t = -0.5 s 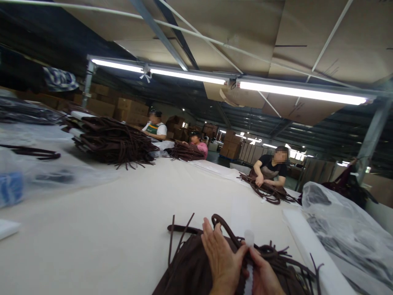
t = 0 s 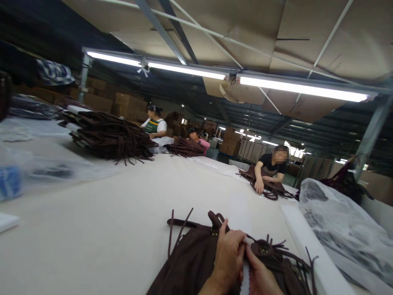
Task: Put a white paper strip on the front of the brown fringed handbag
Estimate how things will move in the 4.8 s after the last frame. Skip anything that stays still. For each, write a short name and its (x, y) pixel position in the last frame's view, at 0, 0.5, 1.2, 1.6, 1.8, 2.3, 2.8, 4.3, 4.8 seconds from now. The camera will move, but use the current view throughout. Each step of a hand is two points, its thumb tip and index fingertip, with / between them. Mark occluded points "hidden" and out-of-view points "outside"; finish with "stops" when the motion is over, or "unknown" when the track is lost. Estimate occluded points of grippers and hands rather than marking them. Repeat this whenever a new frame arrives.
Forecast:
brown fringed handbag: (227, 270) (230, 271) (228, 271) (228, 271) (228, 271) (228, 271) (228, 271) (228, 271) (238, 287)
small narrow white tie strip: (246, 266) (252, 252) (250, 242) (251, 244) (250, 244) (249, 246) (253, 241) (241, 208) (241, 208)
wide white paper strip: (239, 211) (239, 211) (239, 211) (239, 211) (239, 211) (239, 211) (239, 211) hidden (247, 216)
left hand: (242, 244)/(248, 248) (248, 245)/(249, 251) (248, 239)/(248, 242) (245, 242)/(247, 244) (243, 244)/(247, 246) (242, 245)/(247, 248) (244, 246)/(250, 250) (248, 277)/(240, 249) (246, 278)/(241, 248)

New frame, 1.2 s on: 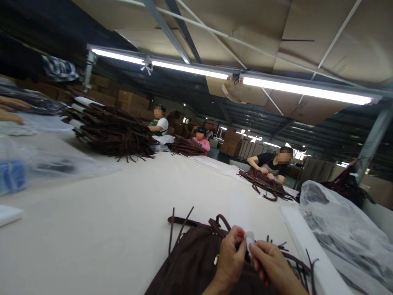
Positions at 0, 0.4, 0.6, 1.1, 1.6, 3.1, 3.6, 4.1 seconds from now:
brown fringed handbag: (227, 270) (227, 270) (227, 270) (227, 270) (227, 270) (227, 270) (237, 287) outside
small narrow white tie strip: (249, 243) (250, 244) (249, 244) (248, 247) (252, 242) (241, 208) stops
wide white paper strip: (241, 211) (241, 211) (241, 211) (241, 211) (241, 211) hidden (247, 216) outside
left hand: (248, 239)/(248, 242) (245, 242)/(247, 244) (243, 244)/(247, 246) (242, 245)/(247, 247) (244, 246)/(250, 250) (247, 277)/(239, 249) (245, 278)/(240, 248) (226, 287)/(231, 255)
right hand: (247, 243)/(254, 264) (248, 241)/(254, 259) (247, 238)/(252, 255) (245, 234)/(249, 244) (254, 225)/(256, 232) unknown

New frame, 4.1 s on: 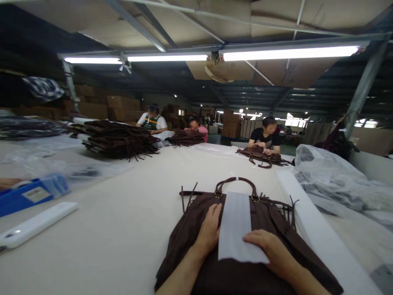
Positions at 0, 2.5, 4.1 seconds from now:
brown fringed handbag: (238, 242) (250, 251) (251, 254)
wide white paper strip: (237, 228) (242, 241) (249, 250)
left hand: (221, 224)/(223, 206) outside/(257, 285) outside
right hand: (253, 249)/(242, 242) outside/(291, 273) outside

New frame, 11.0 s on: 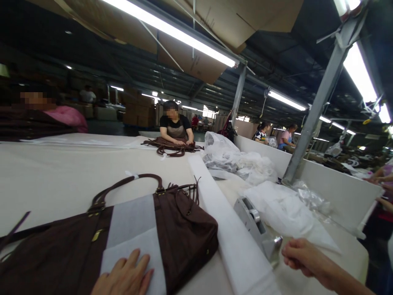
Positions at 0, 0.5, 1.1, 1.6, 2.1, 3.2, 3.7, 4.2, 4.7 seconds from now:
wide white paper strip: hidden (121, 268) (121, 262) (122, 261) (119, 262) (125, 252) stops
clear tape piece: (281, 250) (221, 250) (136, 250) (141, 247) (140, 250) hidden hidden hidden hidden
clear tape piece: hidden hidden hidden hidden hidden (262, 220) (297, 262) (167, 268) (87, 282)

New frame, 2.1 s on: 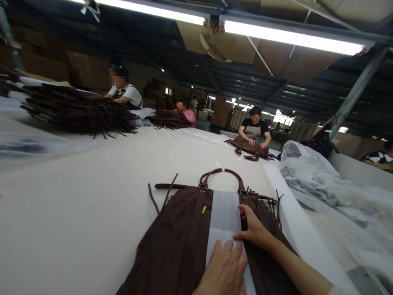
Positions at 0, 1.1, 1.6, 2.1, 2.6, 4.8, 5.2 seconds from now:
clear tape piece: (236, 229) hidden hidden hidden hidden hidden (247, 227)
clear tape piece: hidden outside hidden outside (211, 232) (211, 238) (224, 228)
right hand: (237, 236)/(239, 208) outside outside (292, 271)/(285, 270) (214, 224)/(218, 229) (221, 227)/(214, 225) (323, 242)/(312, 244)

